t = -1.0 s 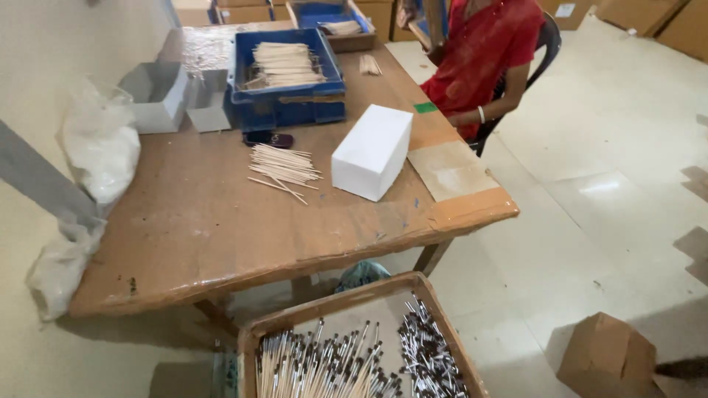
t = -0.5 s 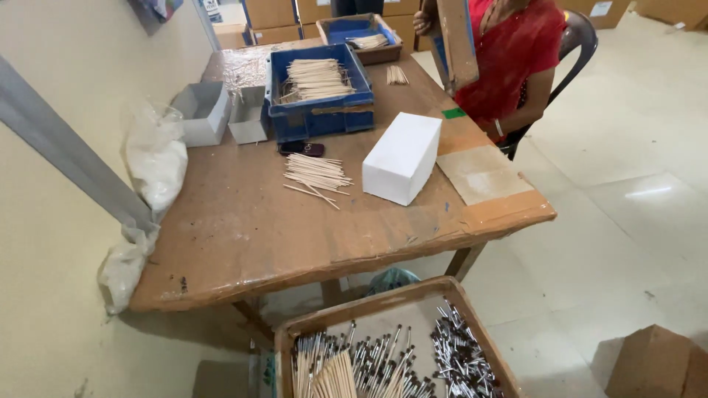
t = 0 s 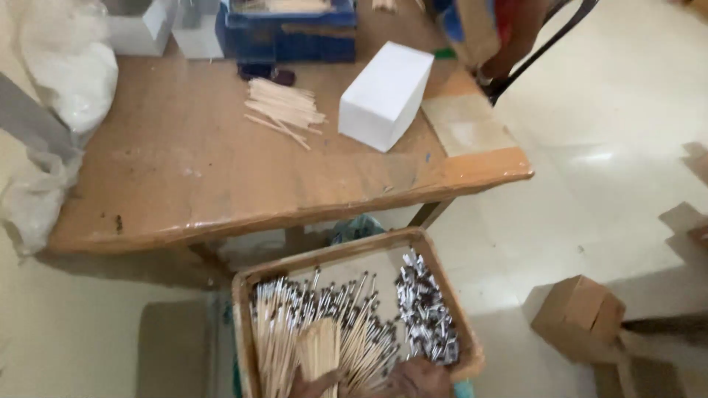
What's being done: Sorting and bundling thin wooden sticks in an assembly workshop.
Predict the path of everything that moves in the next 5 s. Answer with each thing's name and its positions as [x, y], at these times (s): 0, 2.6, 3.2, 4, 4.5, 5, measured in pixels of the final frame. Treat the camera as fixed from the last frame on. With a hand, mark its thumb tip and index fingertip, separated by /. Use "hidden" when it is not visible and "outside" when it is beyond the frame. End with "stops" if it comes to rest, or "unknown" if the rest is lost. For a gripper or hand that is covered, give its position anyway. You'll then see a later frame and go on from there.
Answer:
bundle of thin wooden sticks: hidden hidden hidden [332, 327] [302, 356] [333, 330]
right hand: [391, 376]/[393, 371] [416, 261]/[419, 256] [406, 275]/[405, 275] [388, 298]/[390, 303] [386, 252]/[385, 238] [385, 283]/[381, 290]

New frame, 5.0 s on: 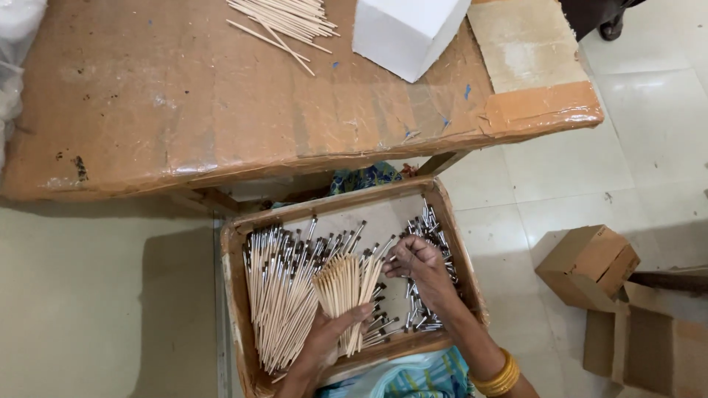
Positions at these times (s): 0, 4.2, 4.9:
bundle of thin wooden sticks: [341, 293] [312, 298] [309, 304]
left hand: [366, 310]/[363, 303] [311, 327]/[297, 303] [328, 320]/[298, 308]
right hand: [401, 249]/[396, 255] [381, 256]/[378, 245] [384, 265]/[368, 254]

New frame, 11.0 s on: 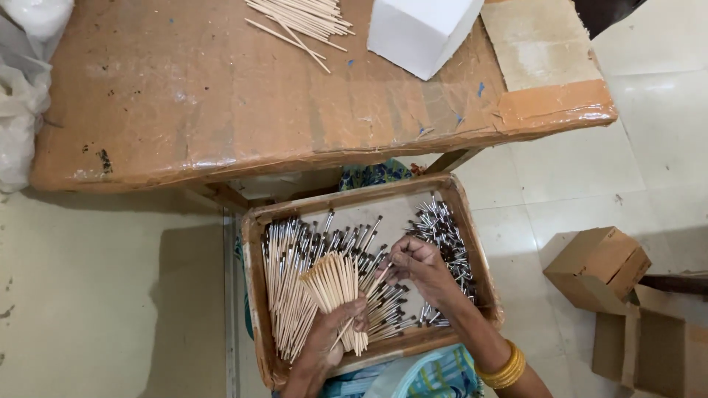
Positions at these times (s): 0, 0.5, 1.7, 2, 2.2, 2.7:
bundle of thin wooden sticks: [335, 291] [336, 307] [346, 288] [333, 303] [315, 308] [335, 293]
left hand: [363, 303]/[368, 299] [349, 326]/[331, 302] [372, 306]/[360, 295] [344, 323]/[329, 296] [338, 319]/[305, 313] [363, 306]/[364, 300]
right hand: [396, 253]/[394, 258] [406, 233]/[403, 231] [392, 263]/[392, 267] [408, 226]/[406, 207] [416, 216]/[410, 204] [398, 255]/[399, 259]

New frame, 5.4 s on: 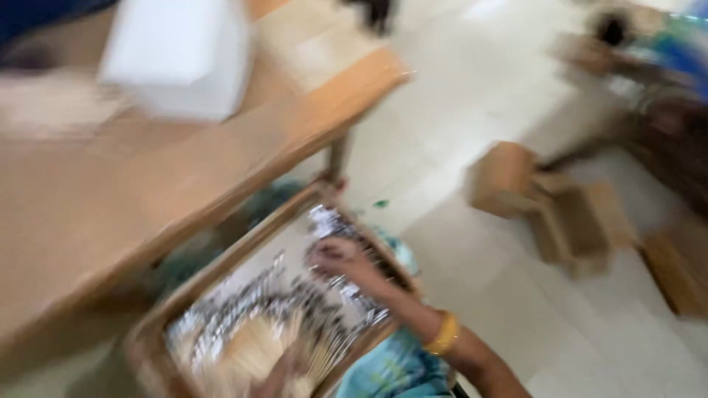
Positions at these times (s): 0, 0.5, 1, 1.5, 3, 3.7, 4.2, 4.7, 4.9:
bundle of thin wooden sticks: [257, 349] [284, 342] [313, 354] [282, 358] [287, 367] [271, 357] [279, 345] [304, 356] [290, 375]
left hand: [324, 383]/[334, 378] [311, 341]/[315, 346] [320, 358]/[300, 343] [299, 359]/[276, 378] [312, 370]/[275, 386] [297, 354]/[289, 354] [303, 343]/[311, 334] [314, 369]/[290, 356] [313, 381]/[300, 379]
right hand: [317, 267]/[314, 266] [324, 278]/[326, 281] [307, 287]/[311, 291] [307, 251]/[309, 249] [325, 236]/[323, 232] [314, 230]/[313, 223] [315, 271]/[317, 277] [316, 255]/[320, 260] [318, 232]/[313, 225]

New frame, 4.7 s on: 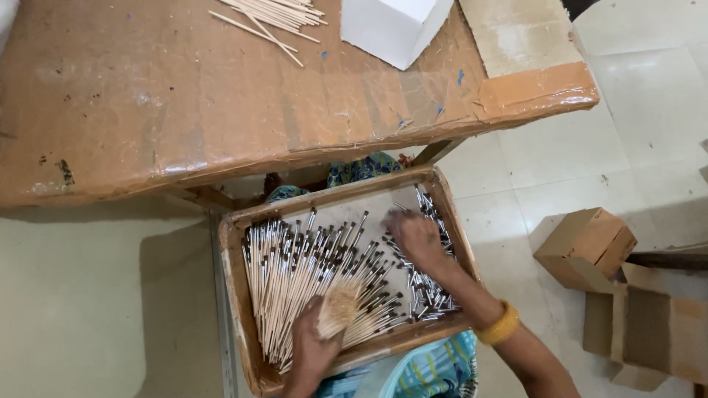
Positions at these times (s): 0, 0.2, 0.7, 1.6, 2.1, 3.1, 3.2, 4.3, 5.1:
bundle of thin wooden sticks: [338, 307] [315, 316] [332, 292] [342, 298] [320, 310] [336, 292] [338, 293] [324, 304] [342, 292]
left hand: [344, 323]/[326, 300] [335, 332]/[320, 323] [357, 307]/[356, 310] [364, 317]/[358, 300] [339, 324]/[311, 317] [360, 306]/[366, 303] [363, 307]/[369, 307] [344, 320]/[308, 311] [369, 305]/[367, 299]
right hand: [392, 226]/[394, 232] [403, 206]/[401, 196] [394, 251]/[389, 253] [387, 267]/[388, 272] [400, 214]/[401, 194] [397, 260]/[394, 264] [396, 260]/[394, 265] [414, 218]/[412, 210] [400, 260]/[402, 262]

